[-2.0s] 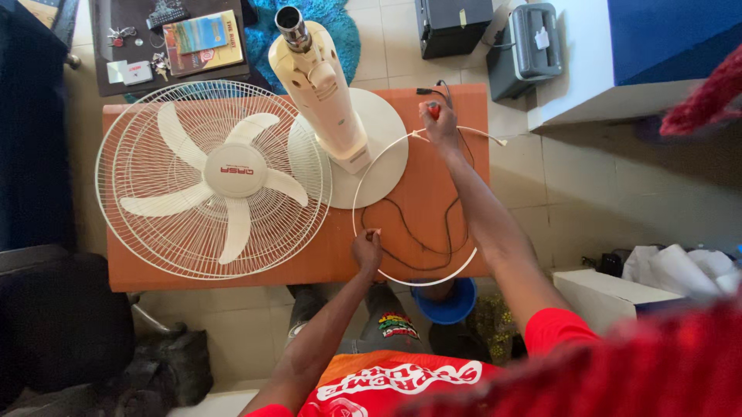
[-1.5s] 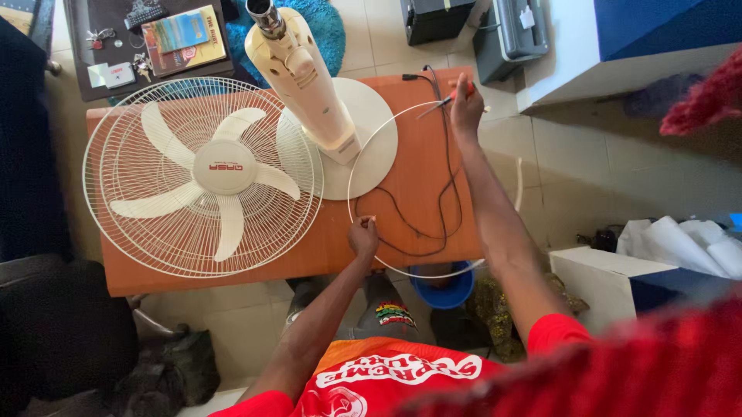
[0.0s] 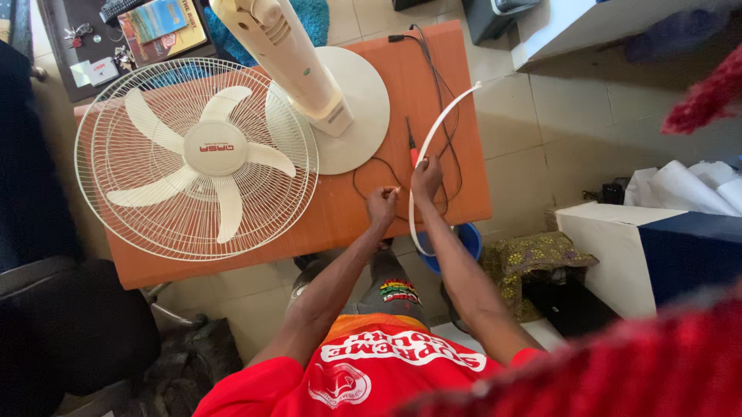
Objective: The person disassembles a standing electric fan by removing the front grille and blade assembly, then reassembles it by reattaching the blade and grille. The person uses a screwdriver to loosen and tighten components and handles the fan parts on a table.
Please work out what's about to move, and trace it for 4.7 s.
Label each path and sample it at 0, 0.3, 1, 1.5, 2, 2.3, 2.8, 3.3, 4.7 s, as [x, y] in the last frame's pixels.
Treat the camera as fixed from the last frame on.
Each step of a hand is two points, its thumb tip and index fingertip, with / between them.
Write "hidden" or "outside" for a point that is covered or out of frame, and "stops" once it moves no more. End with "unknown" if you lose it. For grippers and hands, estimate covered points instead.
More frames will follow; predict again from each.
white plastic grille rim ring: [422, 160] [440, 156] [585, 287] [599, 335] [566, 335] [569, 317] [534, 274] [517, 212] [437, 146]
left hand: [398, 186]/[395, 188] [398, 181]/[398, 184] [487, 236]/[490, 242] [480, 252]/[472, 254] [505, 220]/[511, 223] [461, 178]/[464, 183] [441, 215]/[439, 217] [423, 161]/[422, 162] [366, 157]/[363, 156]
right hand: [423, 154]/[423, 159] [423, 159]/[439, 156] [612, 183]/[669, 136] outside outside outside [655, 312]/[655, 288] [617, 223]/[611, 215] [449, 90]/[459, 66]

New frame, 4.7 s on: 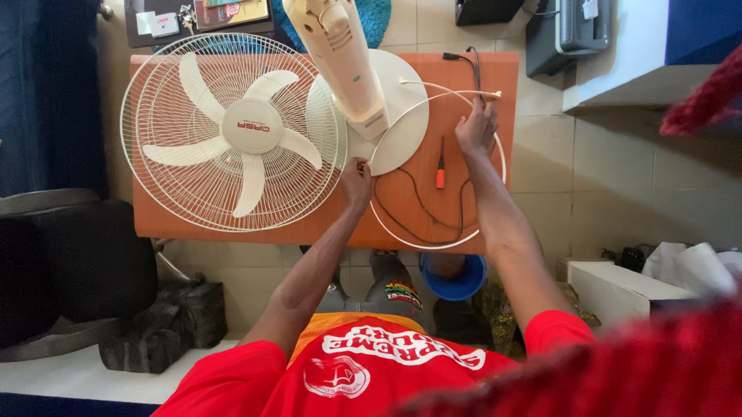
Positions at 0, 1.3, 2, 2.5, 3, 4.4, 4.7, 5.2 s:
white plastic grille rim ring: [437, 169] [457, 162] [464, 171] stops
front fan grille with logo badge: [245, 129] [245, 129] [245, 129] [245, 129] [245, 129] [245, 129] [245, 129] [281, 136]
left hand: [368, 163]/[365, 162] [376, 159]/[373, 158] [444, 159]/[453, 157] [452, 161]/[453, 161] [429, 156]/[428, 162] [453, 182]/[453, 153] [409, 177]/[405, 172] [190, 137]/[176, 133]
right hand: [464, 119]/[479, 98] [501, 108]/[519, 91] [448, 159]/[448, 153] [465, 155]/[463, 150] [480, 142]/[479, 135] [471, 151]/[463, 138] [454, 161]/[459, 163] [429, 166]/[438, 162]

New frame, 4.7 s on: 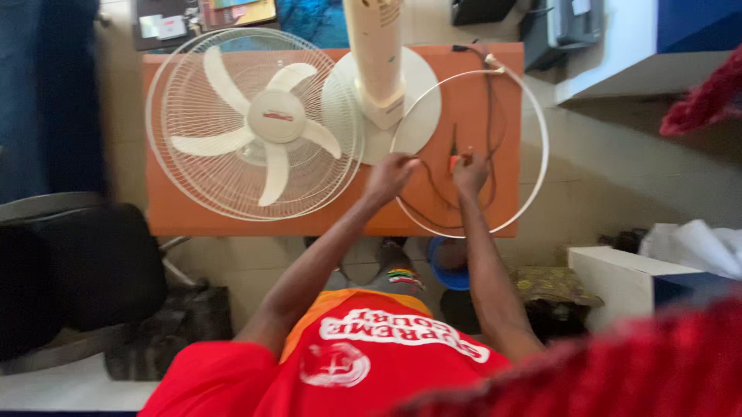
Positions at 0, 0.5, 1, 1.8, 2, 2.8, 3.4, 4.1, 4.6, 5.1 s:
red-handled screwdriver: [454, 151] [454, 151] [454, 151] [454, 151] [454, 151] [454, 151] [454, 151] [454, 151] [455, 175] [412, 186]
front fan grille with logo badge: [269, 119] [282, 123] [299, 114] [203, 135] [164, 161] [530, 230] [542, 189] [551, 179] [532, 171] [512, 163]
left hand: [416, 160]/[412, 156] [201, 119]/[188, 115] [212, 83]/[193, 76] [42, 139]/[82, 144] [24, 187]/[69, 186] [330, 99]/[352, 91] [443, 172]/[452, 159] [504, 151]/[512, 148] [450, 175]/[447, 165] [408, 197]/[402, 193]
right hand: [459, 147]/[464, 150] [434, 152]/[443, 147] [365, 134]/[393, 146] [314, 133]/[326, 131] [255, 156]/[268, 120] outside [661, 256]/[627, 239] [605, 243]/[593, 245] [593, 233]/[579, 231] [582, 215]/[574, 213]

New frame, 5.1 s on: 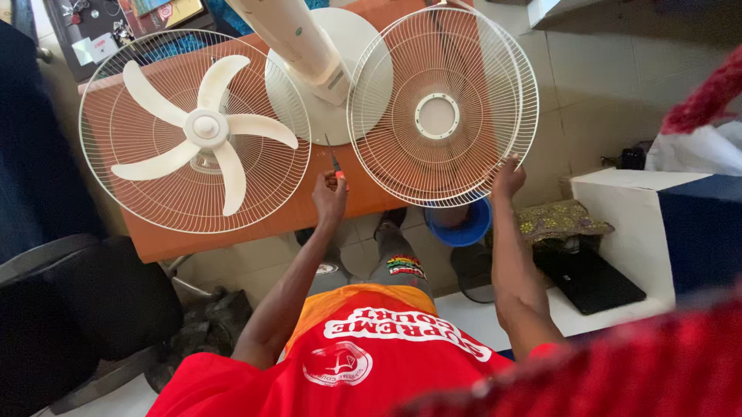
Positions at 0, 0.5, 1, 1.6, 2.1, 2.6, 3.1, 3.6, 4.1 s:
red-handled screwdriver: [336, 166] [365, 149] [381, 148] [387, 142] [371, 140] [361, 131] [327, 164] [306, 186] [283, 189]
white five-blade fan propeller: [206, 127] [206, 127] [206, 127] [206, 127] [206, 127] [257, 126] [227, 142] [201, 138] [212, 148]
rear fan grille with motor head: [201, 144] [201, 144] [201, 144] [201, 144] [201, 144] [253, 143] [229, 157] [205, 152] [203, 154]
left hand: [342, 177]/[336, 173] [370, 161]/[361, 152] [384, 158]/[377, 152] [390, 152]/[383, 145] [348, 186]/[343, 170] [191, 203]/[189, 196] [109, 179]/[98, 172] [85, 183]/[76, 169] [75, 148]/[73, 132]
right hand: [519, 147]/[513, 147] [518, 150]/[522, 162] [528, 148]/[524, 161] [528, 146]/[547, 149] [358, 156]/[355, 156] [347, 138]/[354, 137] [307, 164]/[317, 175] [290, 183]/[297, 193] [281, 164]/[302, 173]

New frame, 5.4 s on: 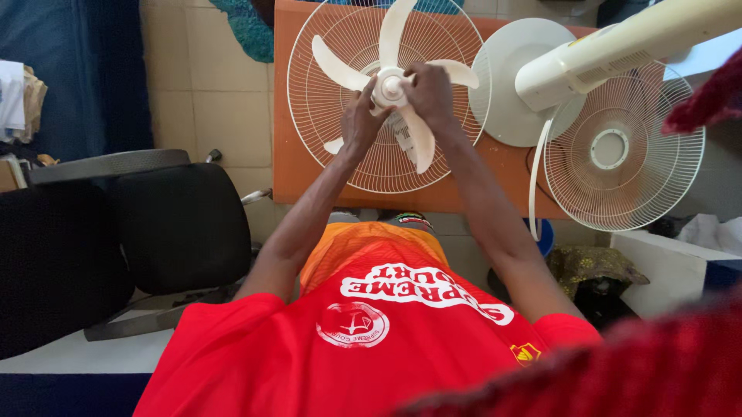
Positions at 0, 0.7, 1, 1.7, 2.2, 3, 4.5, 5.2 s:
left hand: [395, 111]/[376, 76] [400, 110]/[372, 78] [397, 119]/[370, 78] [398, 117]/[376, 75] [397, 112]/[377, 73] [395, 115]/[382, 82] [298, 94]/[289, 68] [297, 94]/[286, 67]
right hand: [402, 83]/[404, 74] [380, 94]/[397, 89] [385, 98]/[386, 77] [393, 101]/[388, 84] [388, 97]/[396, 83] [390, 94]/[404, 92] [396, 115]/[414, 78] [408, 113]/[401, 68]

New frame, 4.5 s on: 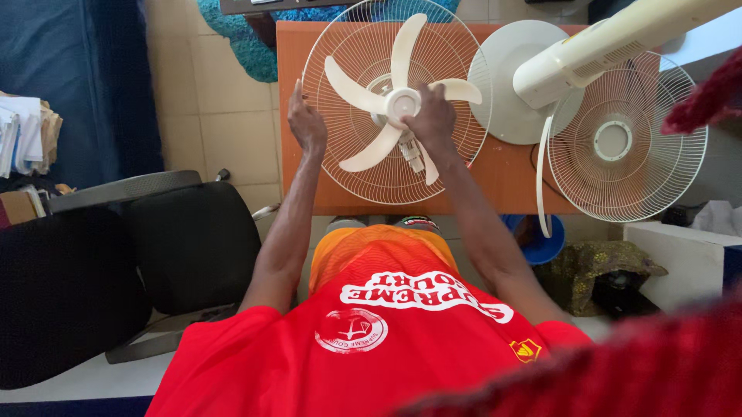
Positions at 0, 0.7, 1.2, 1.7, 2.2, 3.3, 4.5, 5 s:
white five-blade fan propeller: [403, 107] [417, 96] [475, 53] [504, 53] [637, 172] [605, 128] [639, 118] [639, 118]
left hand: [305, 108]/[296, 83] [305, 109]/[293, 83] [322, 107]/[294, 89] [338, 62]/[323, 56] [425, 82]/[417, 80] [538, 148]/[530, 138] [383, 132]/[379, 129] [369, 104]/[367, 98]
right hand: [404, 122]/[419, 85] [417, 121]/[409, 78] [477, 96]/[474, 48] [505, 104]/[500, 82] [632, 203]/[630, 188] [614, 128]/[638, 125] [510, 109]/[513, 100] [422, 85]/[427, 80]

